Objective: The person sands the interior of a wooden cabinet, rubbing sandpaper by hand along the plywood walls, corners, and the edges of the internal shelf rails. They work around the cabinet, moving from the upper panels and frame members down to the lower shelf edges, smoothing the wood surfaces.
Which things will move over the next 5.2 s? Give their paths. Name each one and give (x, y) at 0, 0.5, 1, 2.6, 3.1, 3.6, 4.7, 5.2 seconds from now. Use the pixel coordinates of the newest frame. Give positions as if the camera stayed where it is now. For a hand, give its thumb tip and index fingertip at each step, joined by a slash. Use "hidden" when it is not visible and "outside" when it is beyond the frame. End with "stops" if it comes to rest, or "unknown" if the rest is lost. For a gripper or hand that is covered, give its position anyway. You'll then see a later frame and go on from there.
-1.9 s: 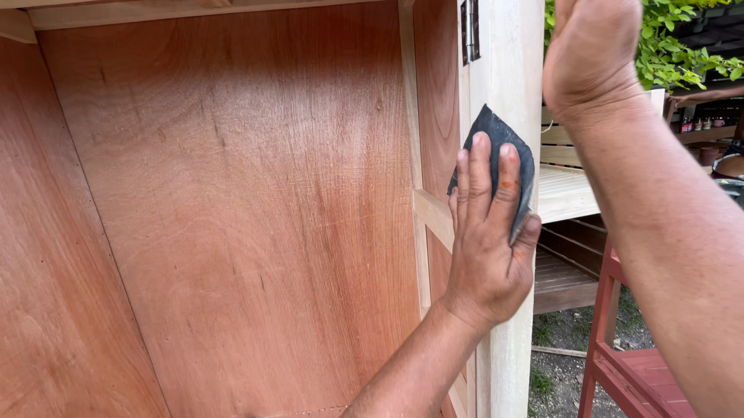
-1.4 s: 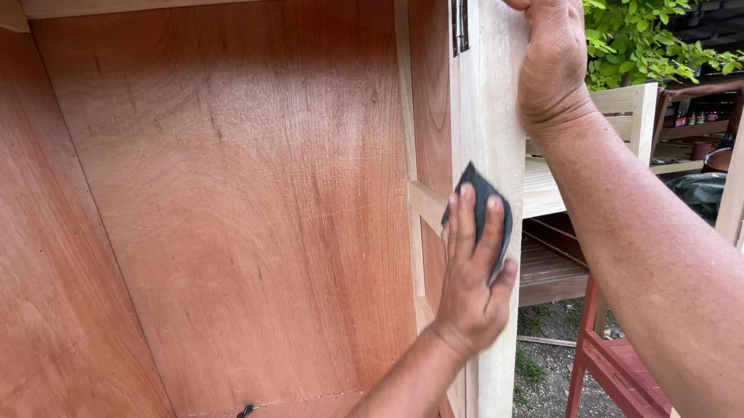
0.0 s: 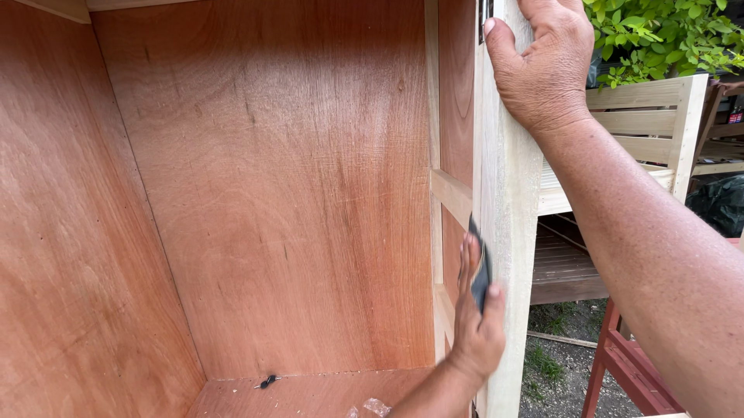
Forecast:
dark gray folded sandpaper: (479, 265) (472, 237) (469, 214) (472, 38) (476, 25) hidden (467, 225) (468, 281)
left hand: (495, 269)/(474, 225) (488, 242)/(475, 207) (479, 225)/(470, 189) (488, 44)/(477, 5) (492, 8)/outside unknown
right hand: (494, 28)/outside (501, 18)/outside (493, 16)/outside (545, 0)/outside (553, 41)/outside (537, 29)/outside (465, 194)/(423, 177) (486, 202)/(438, 193)

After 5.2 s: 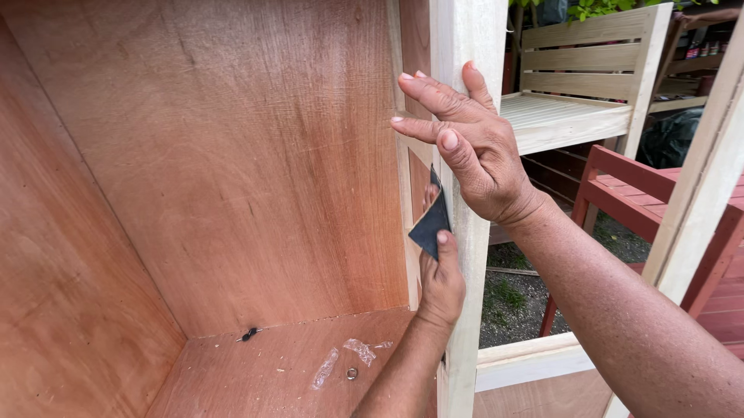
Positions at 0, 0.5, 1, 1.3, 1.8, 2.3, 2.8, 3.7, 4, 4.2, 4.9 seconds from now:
dark gray folded sandpaper: (432, 221) (429, 211) (435, 252) (439, 236) (446, 148) (450, 110) (439, 117) (426, 208) (424, 210) (432, 158) (440, 232)
left hand: (445, 244)/(435, 209) (438, 231)/(432, 201) (452, 260)/(425, 219) (470, 263)/(427, 222) (481, 168)/(448, 124) (472, 131)/(443, 86) (466, 126)/(447, 94) (434, 199)/(443, 200) (433, 186)/(445, 176) (442, 140)/(435, 116) (456, 227)/(435, 193)
right hand: (441, 129)/(393, 126) (440, 136)/(394, 132) (456, 170)/(408, 166) (475, 171)/(422, 166) (517, 131)/(453, 124) (538, 121)/(469, 72) (512, 148)/(444, 114) (494, 151)/(422, 136) (514, 141)/(454, 118) (524, 138)/(460, 115) (534, 128)/(464, 110)

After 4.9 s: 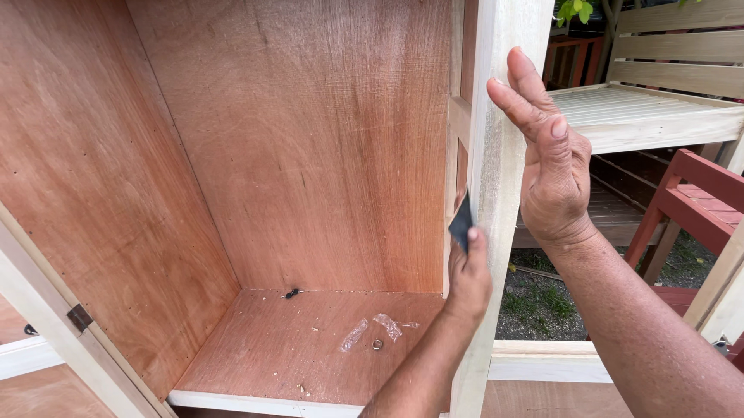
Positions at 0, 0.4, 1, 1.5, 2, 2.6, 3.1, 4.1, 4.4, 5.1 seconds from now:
dark gray folded sandpaper: (462, 223) (486, 255) (470, 239) (452, 230) (443, 276) (443, 329) (440, 353) (448, 409) (442, 378) (435, 406)
left hand: (476, 220)/(464, 184) (519, 250)/(498, 201) (485, 241)/(467, 209) (453, 233)/(468, 218) (439, 278)/(460, 268) (441, 338)/(462, 330) (441, 375)/(450, 329) outside/(449, 391) (444, 403)/(446, 363) (435, 410)/(448, 377)
right hand: (557, 123)/(492, 99) (611, 120)/(529, 108) (559, 161)/(489, 144) (484, 210)/(451, 175) (438, 272)/(419, 232) (461, 340)/(440, 296) (467, 377)/(447, 333) outside/(451, 402) outside/(433, 396) outside/(423, 397)

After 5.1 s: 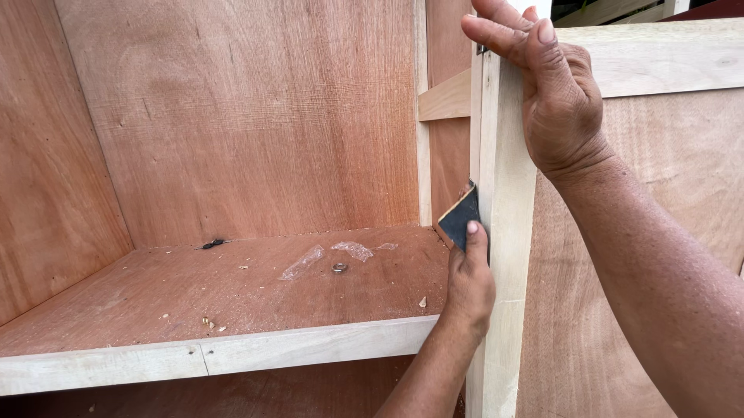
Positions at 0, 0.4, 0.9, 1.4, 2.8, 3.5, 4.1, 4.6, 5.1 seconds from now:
dark gray folded sandpaper: (463, 218) (460, 217) (464, 218) (491, 173) (464, 204) (483, 299) (482, 247) (470, 257) (477, 288)
left hand: (470, 183)/(474, 184) (470, 196)/(470, 190) (479, 192)/(468, 173) (519, 190)/(503, 135) (476, 219)/(475, 202) (509, 282)/(481, 224) (510, 279)/(477, 235) (490, 286)/(484, 270) (491, 310)/(478, 276)
right hand: (547, 18)/(467, 28) (551, 13)/(470, 33) (556, 20)/(473, 34) (578, 30)/(529, 45) (545, 119)/(467, 118) (538, 127)/(462, 132) (556, 128)/(474, 141) (554, 136)/(471, 145) (549, 137)/(468, 151)

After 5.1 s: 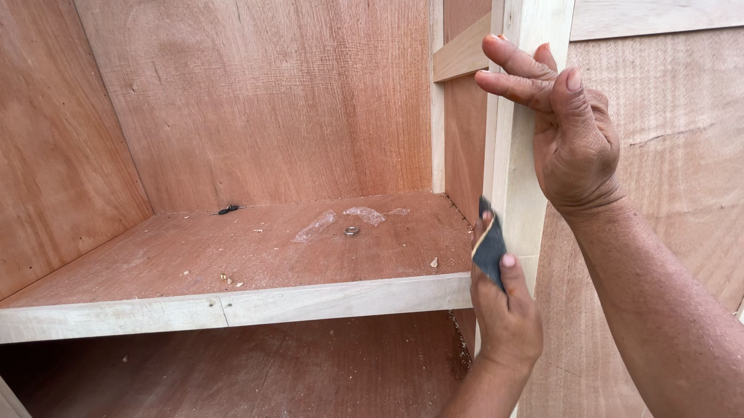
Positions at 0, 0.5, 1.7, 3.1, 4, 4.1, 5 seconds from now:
dark gray folded sandpaper: (489, 245) (487, 282) (485, 293) (466, 392) (462, 366) (464, 333) (464, 333)
left hand: (503, 266)/(491, 234) (505, 283)/(489, 250) (499, 314)/(481, 277) (476, 363)/(495, 361) (466, 344)/(488, 355) (466, 337)/(485, 348) (463, 342)/(475, 350)
right hand: (575, 71)/(485, 95) (554, 121)/(476, 133) (527, 179)/(459, 184) (504, 244)/(453, 237) (479, 285)/(440, 277) stops

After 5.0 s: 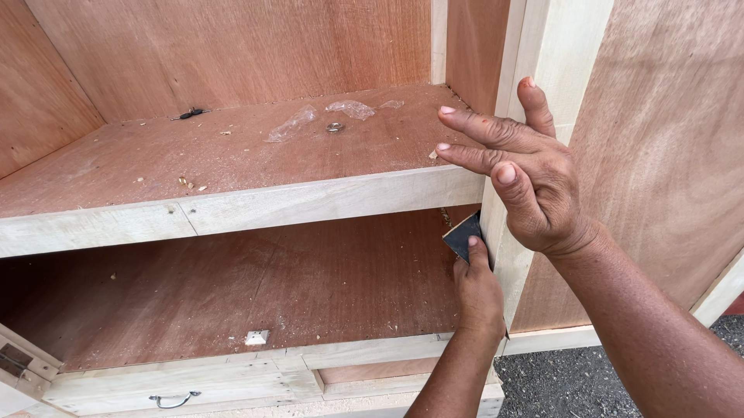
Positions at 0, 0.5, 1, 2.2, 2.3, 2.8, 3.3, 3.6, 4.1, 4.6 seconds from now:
dark gray folded sandpaper: (466, 238) (462, 248) (465, 307) (503, 263) (493, 286) (513, 209) (509, 150) (507, 198) (503, 164) (509, 114)
left hand: (465, 247)/(476, 255) (464, 246)/(480, 251) (474, 279)/(475, 272) (535, 278)/(499, 230) (539, 277)/(511, 227) (560, 224)/(531, 166) (551, 204)/(522, 149) (547, 207)/(515, 152) (545, 176)/(504, 125) (546, 159)/(512, 101)
right hand: (497, 159)/(443, 159) (497, 160)/(443, 160) (496, 165)/(444, 161) (548, 141)/(470, 138) (588, 114)/(496, 112) outside/(552, 19) outside/(528, 5) outside outside/(525, 13) outside

